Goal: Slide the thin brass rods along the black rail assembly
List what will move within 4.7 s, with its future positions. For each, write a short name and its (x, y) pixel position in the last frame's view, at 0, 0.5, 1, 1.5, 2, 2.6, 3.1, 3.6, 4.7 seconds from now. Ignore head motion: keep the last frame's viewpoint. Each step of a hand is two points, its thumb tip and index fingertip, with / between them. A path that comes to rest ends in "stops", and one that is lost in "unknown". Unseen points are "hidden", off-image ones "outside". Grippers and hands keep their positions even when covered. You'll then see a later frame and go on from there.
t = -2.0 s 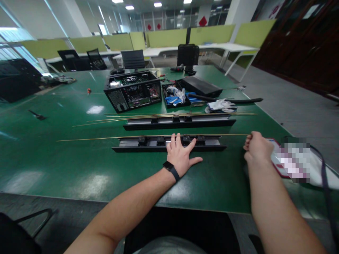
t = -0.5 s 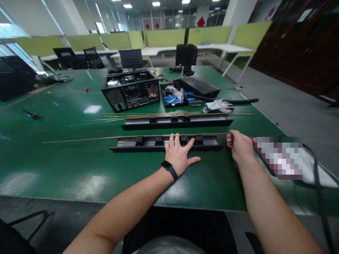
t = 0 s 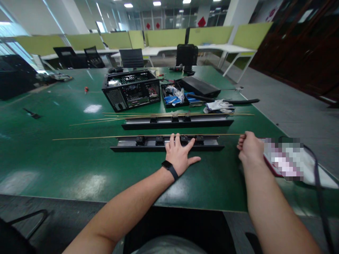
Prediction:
thin brass rod: (149, 135) (128, 137) (138, 136) (153, 136) (129, 137) (138, 136) (152, 136) (130, 137) (153, 136)
right hand: (241, 127)/(243, 135) (214, 131)/(213, 139) (226, 128)/(229, 134) (245, 132)/(246, 135) (214, 130)/(213, 139) (222, 128)/(225, 135) (243, 133)/(244, 135) (214, 130)/(213, 139) (246, 133)/(246, 135)

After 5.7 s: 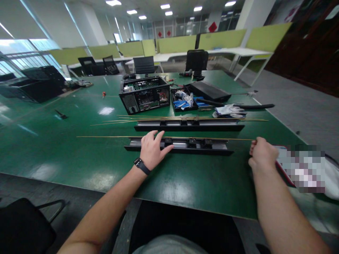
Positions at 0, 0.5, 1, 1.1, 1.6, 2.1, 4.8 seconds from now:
thin brass rod: (167, 138) (167, 137) (167, 136) (164, 136) (145, 135) (156, 136) (151, 136)
left hand: (170, 145)/(163, 132) (170, 144)/(161, 138) (171, 143)/(165, 136) (171, 143)/(164, 137) (171, 142)/(165, 136) (171, 142)/(165, 135) (199, 157)/(198, 140)

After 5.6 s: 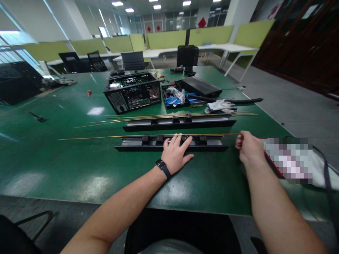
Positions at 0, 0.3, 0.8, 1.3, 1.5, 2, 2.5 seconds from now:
thin brass rod: (150, 135) (134, 136) (139, 136) (147, 136) (135, 136) (136, 136) (150, 136)
right hand: (237, 129)/(241, 136) (215, 129)/(216, 139) (223, 128)/(225, 136) (234, 128)/(237, 135) (218, 129)/(218, 139) (220, 128)/(221, 137) (240, 130)/(242, 136)

